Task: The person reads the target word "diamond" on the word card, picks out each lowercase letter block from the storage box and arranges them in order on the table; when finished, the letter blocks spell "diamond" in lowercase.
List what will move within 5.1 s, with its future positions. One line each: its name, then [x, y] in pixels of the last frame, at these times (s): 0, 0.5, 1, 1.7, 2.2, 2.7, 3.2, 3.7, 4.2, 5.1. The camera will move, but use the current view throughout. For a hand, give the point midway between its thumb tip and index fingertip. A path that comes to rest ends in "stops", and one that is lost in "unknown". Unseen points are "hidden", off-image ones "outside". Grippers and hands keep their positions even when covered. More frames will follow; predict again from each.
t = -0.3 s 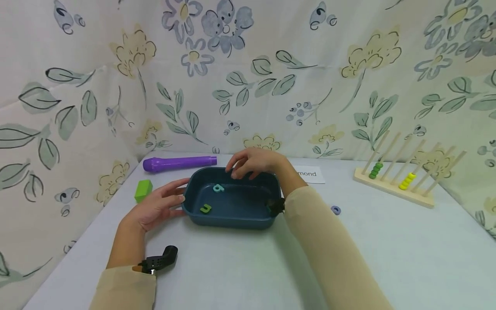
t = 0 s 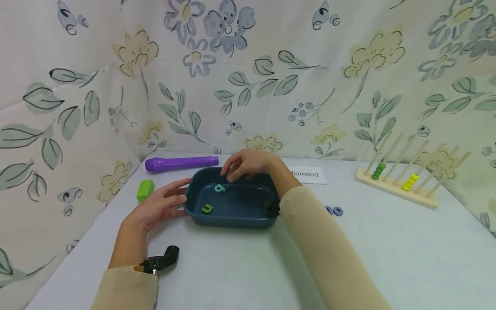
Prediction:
green letter n block: [207, 208] [207, 208] [207, 208] [207, 208] [210, 210] [211, 203] [216, 199] [222, 200] [225, 200] [230, 175]
right hand: [224, 178] [215, 184] [213, 198] [209, 210] [211, 211] [213, 204] [218, 200] [224, 203] [227, 203] [231, 179]

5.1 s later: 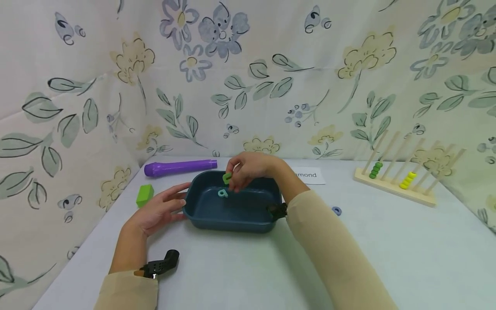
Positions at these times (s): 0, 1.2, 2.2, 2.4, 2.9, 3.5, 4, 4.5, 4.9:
green letter n block: [227, 177] [251, 160] [268, 172] [272, 175] [298, 178] [328, 180] [344, 187] [351, 196] [349, 203]
right hand: [229, 181] [247, 162] [266, 173] [270, 177] [297, 180] [326, 182] [343, 187] [350, 198] [348, 204]

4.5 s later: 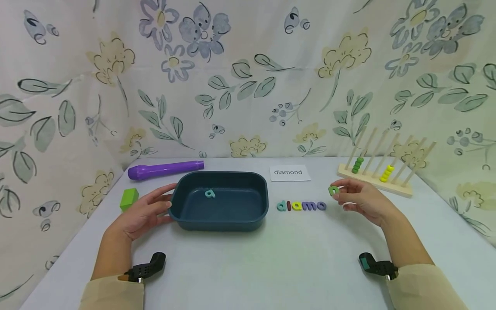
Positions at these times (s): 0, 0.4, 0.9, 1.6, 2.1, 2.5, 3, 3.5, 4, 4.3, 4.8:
green letter n block: [333, 190] [332, 197] [331, 202] stops
right hand: [333, 193] [332, 199] [331, 204] [332, 207] [331, 207] [331, 207] [329, 197] [316, 178] [296, 166] [283, 162] [260, 161]

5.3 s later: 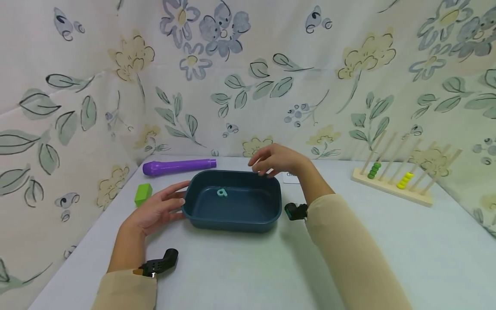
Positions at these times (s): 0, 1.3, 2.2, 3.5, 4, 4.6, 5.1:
teal letter d block: [222, 192] [222, 192] [219, 200] [219, 190] [222, 180] [235, 179] [243, 168]
right hand: [251, 167] [222, 192] [218, 202] [219, 192] [221, 180] [233, 178] [242, 169]

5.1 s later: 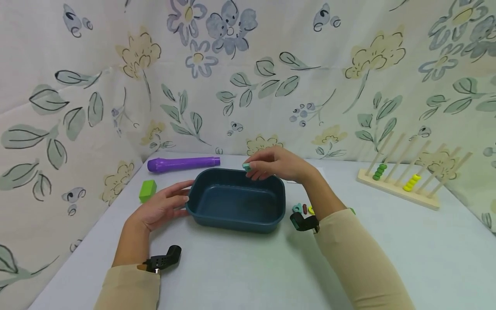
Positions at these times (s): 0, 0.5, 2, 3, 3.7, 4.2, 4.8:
teal letter d block: [247, 167] [260, 170] [304, 173] [335, 179] [360, 187] [366, 199] [366, 207]
right hand: [247, 167] [258, 166] [303, 171] [333, 179] [361, 190] [367, 199] [365, 208]

